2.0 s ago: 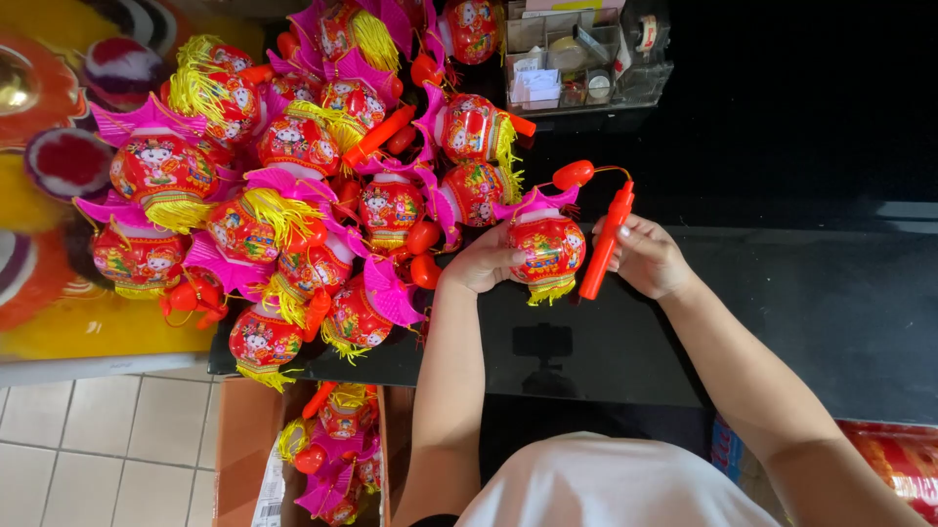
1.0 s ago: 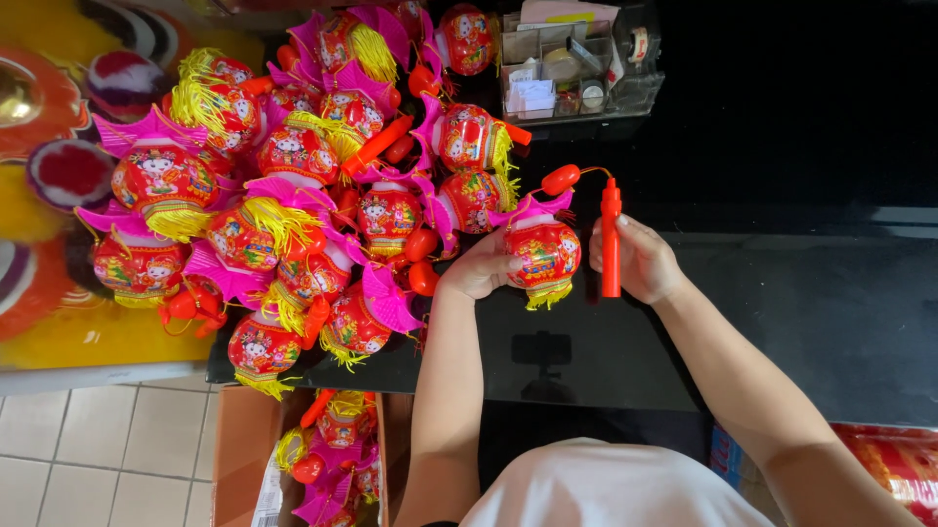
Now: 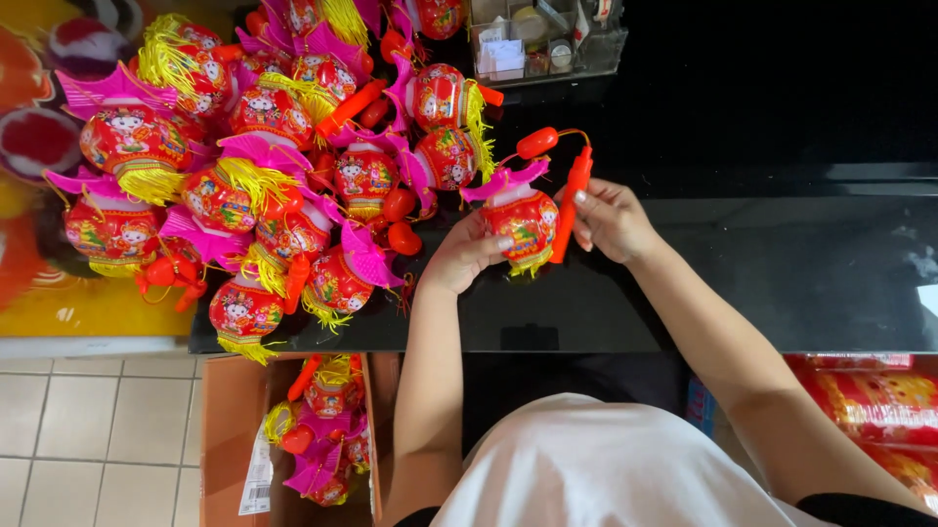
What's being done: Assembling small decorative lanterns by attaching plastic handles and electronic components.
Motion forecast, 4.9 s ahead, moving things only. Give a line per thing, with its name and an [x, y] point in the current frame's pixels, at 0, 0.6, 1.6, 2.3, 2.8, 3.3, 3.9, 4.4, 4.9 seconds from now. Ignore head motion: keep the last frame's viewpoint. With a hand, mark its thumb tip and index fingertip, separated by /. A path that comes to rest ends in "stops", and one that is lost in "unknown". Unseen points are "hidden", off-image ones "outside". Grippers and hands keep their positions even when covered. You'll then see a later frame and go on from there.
red toy lantern with pink roof: [520, 222] [521, 234] [522, 268] [521, 228] [523, 209] [515, 217] [526, 219] [514, 220] [493, 217]
red plastic lantern handle: [570, 206] [602, 232] [588, 252] [579, 222] [567, 206] [566, 219] [579, 206] [581, 212] [586, 210]
left hand: [515, 239]/[516, 209] [519, 257]/[494, 203] [499, 290]/[508, 294] [482, 240]/[502, 212] [512, 230]/[499, 193] [526, 235]/[500, 205] [506, 230]/[506, 188] [505, 203]/[513, 190] [448, 195]/[504, 199]
right hand: [577, 197]/[565, 197] [600, 249]/[607, 244] [610, 294]/[585, 272] [591, 207]/[564, 209] [577, 191]/[555, 192] [573, 206]/[553, 204] [587, 190]/[564, 195] [589, 197]/[561, 206] [599, 181]/[567, 193]

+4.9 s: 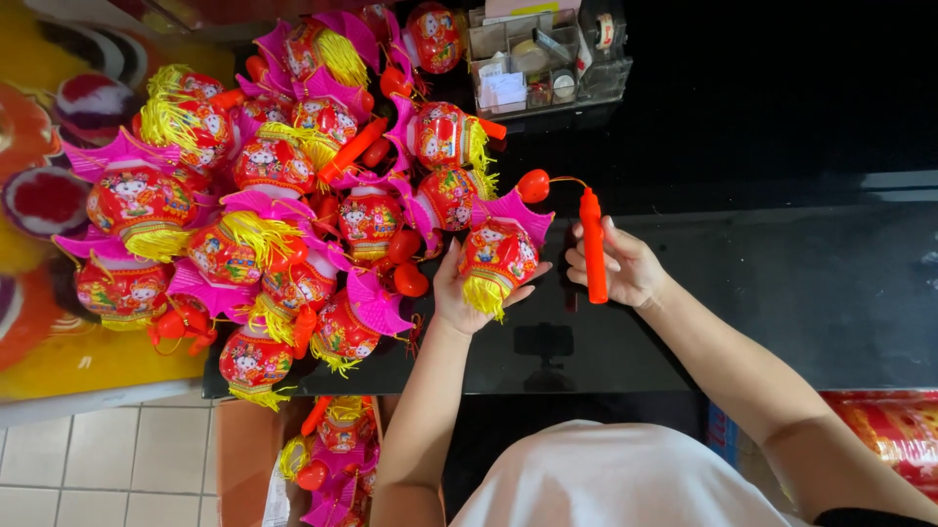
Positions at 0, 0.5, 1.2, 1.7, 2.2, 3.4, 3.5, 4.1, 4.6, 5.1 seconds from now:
red toy lantern with pink roof: [498, 256] [539, 269] [511, 273] [457, 272] stops
red plastic lantern handle: [594, 249] [614, 234] [586, 249] [586, 242] [591, 236] [582, 216] [582, 216] [578, 220] [578, 225] [546, 272]
left hand: [451, 238]/[509, 238] [556, 311]/[521, 245] [534, 288]/[489, 242] [603, 304]/[571, 258] [573, 211]/[582, 199] [541, 204]/[549, 197] [539, 202]/[548, 196] [536, 202]/[548, 199] [526, 196]/[543, 197] [519, 194]/[537, 199]
right hand: [606, 219]/[574, 232] [597, 251]/[591, 231] [588, 254]/[573, 233] [585, 218]/[567, 235] [589, 225]/[589, 206] [604, 224]/[616, 231] [601, 227]/[614, 224] [589, 230]/[596, 219] [586, 234]/[594, 227] [558, 293]/[545, 300]

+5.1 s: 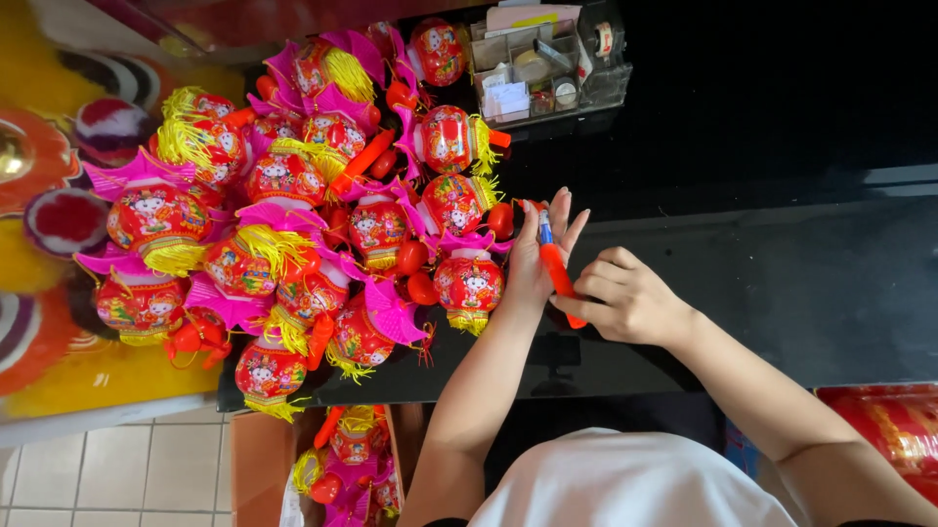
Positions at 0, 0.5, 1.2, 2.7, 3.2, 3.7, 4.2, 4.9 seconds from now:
red plastic lantern handle: [558, 278] [566, 227] [565, 244] [593, 233] [586, 242] [590, 239] stops
pair of blue and white batteries: [545, 230] [555, 266] [561, 246] [590, 200] stops
left hand: [528, 202]/[546, 207] [546, 200]/[574, 202] [543, 210]/[564, 212] [547, 216]/[555, 202] [550, 217]/[556, 201] [555, 216]/[559, 199] [554, 215]/[557, 198] [563, 217]/[562, 200]
right hand: [574, 298]/[560, 306] [568, 212]/[582, 213] [554, 258]/[550, 221] [608, 259]/[604, 253] [602, 266]/[607, 255] [602, 260]/[619, 254] [603, 263]/[623, 246] [607, 253]/[620, 244]

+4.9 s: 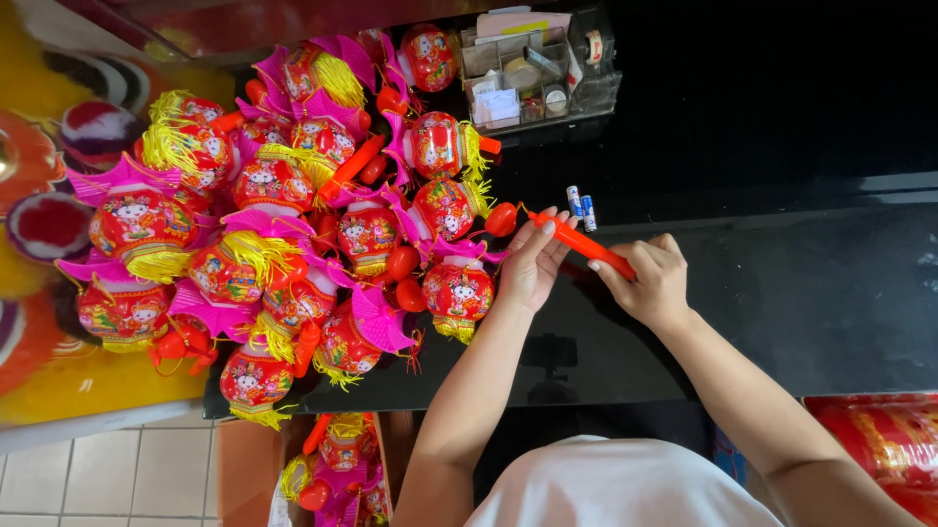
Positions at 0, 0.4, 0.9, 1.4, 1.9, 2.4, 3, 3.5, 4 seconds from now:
red toy lantern with pink roof: [457, 290] [457, 290] [457, 290] [457, 290] [457, 290] [519, 302] [391, 460] [332, 472] [353, 519]
red plastic lantern handle: [585, 246] [585, 246] [585, 246] [586, 246] [585, 242] [628, 263] [407, 367] [322, 443] [333, 442]
left hand: [553, 226]/[553, 207] [553, 224]/[552, 208] [557, 225]/[554, 209] [559, 225]/[556, 208] [564, 232]/[563, 208] [581, 383]/[560, 358] [402, 484]/[359, 472] [336, 488]/[322, 514] [364, 441]/[284, 491]
right hand: [596, 262]/[609, 252] [592, 260]/[604, 247] [595, 257]/[607, 247] [592, 257]/[609, 253] [590, 258]/[599, 250] [602, 276]/[597, 266] [405, 426]/[401, 412] [352, 506]/[329, 469] [450, 288]/[402, 226]

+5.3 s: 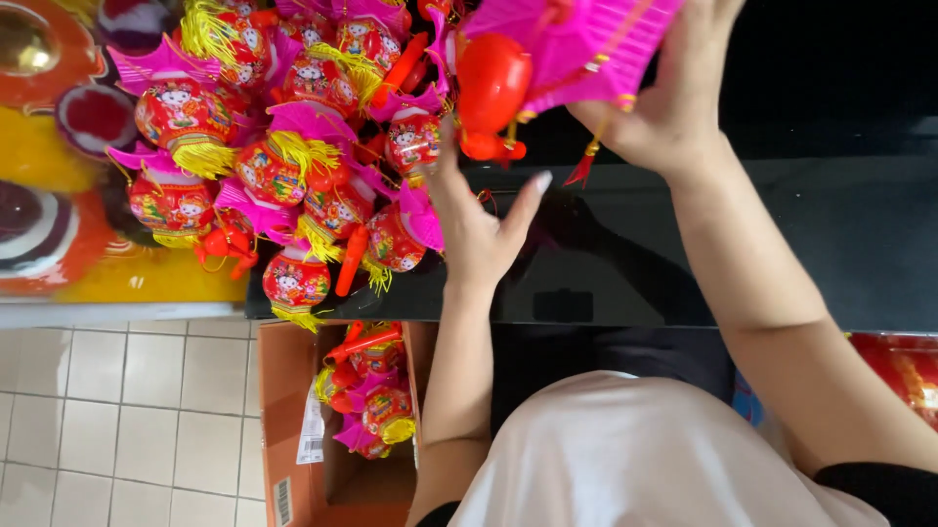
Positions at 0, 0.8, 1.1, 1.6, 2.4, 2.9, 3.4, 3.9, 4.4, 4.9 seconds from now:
red toy lantern with pink roof: [579, 51] [632, 136] [631, 140] [597, 167] [582, 217] [572, 196] [590, 202] [599, 178] [562, 159] [568, 169]
red plastic lantern handle: [491, 146] [550, 171] [530, 177] [516, 185] [513, 195] [488, 174] [489, 168] [499, 182] [489, 192] [511, 199]
left hand: [541, 179]/[448, 127] [611, 167]/[593, 170] [575, 163]/[565, 178] [565, 169]/[545, 157] [558, 191]/[558, 176] [530, 154]/[526, 158] [530, 144]/[527, 142] [528, 151]/[530, 155] [504, 155]/[512, 156] [536, 169]/[539, 165]
right hand: [547, 76]/outside [600, 176]/[671, 131] [595, 174]/[671, 139] [570, 210]/[631, 174] [634, 92]/[632, 101] [621, 165]/[602, 167] [663, 252]/[624, 169] [591, 227]/[592, 220] [679, 250]/[656, 230] [598, 186]/[640, 153]

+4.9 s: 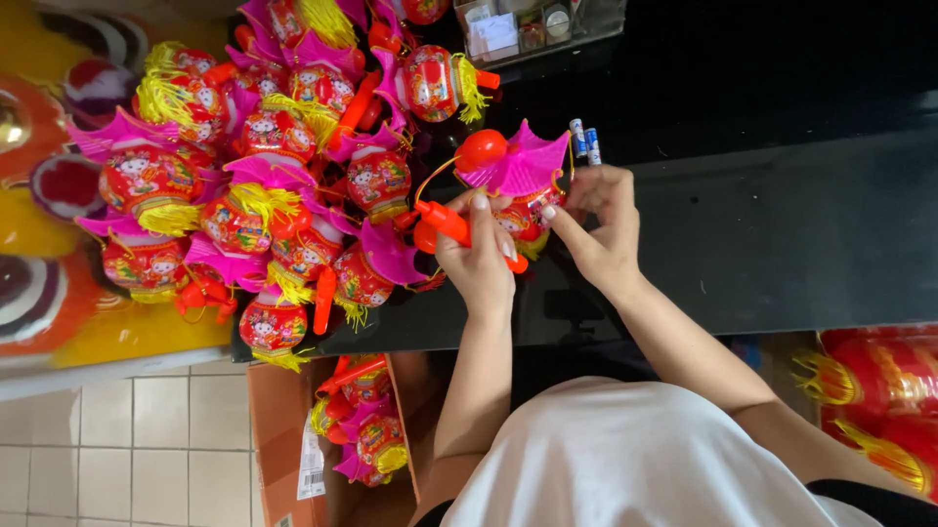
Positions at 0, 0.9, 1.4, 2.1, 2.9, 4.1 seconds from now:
red toy lantern with pink roof: [520, 193] [461, 230] [527, 230] [492, 234] [503, 250] [462, 231]
red plastic lantern handle: [462, 231] [512, 222] [598, 215] [590, 176] [592, 186] [591, 185]
left hand: [482, 201]/[485, 196] [522, 240]/[498, 193] [500, 312]/[444, 181] [458, 217]/[473, 194] [484, 221]/[440, 208] [592, 164]/[613, 146]
right hand: [546, 210]/[583, 175] [533, 243]/[521, 217] [603, 234]/[586, 207] [608, 176]/[589, 162] [603, 184]/[577, 173] [596, 177]/[576, 186]

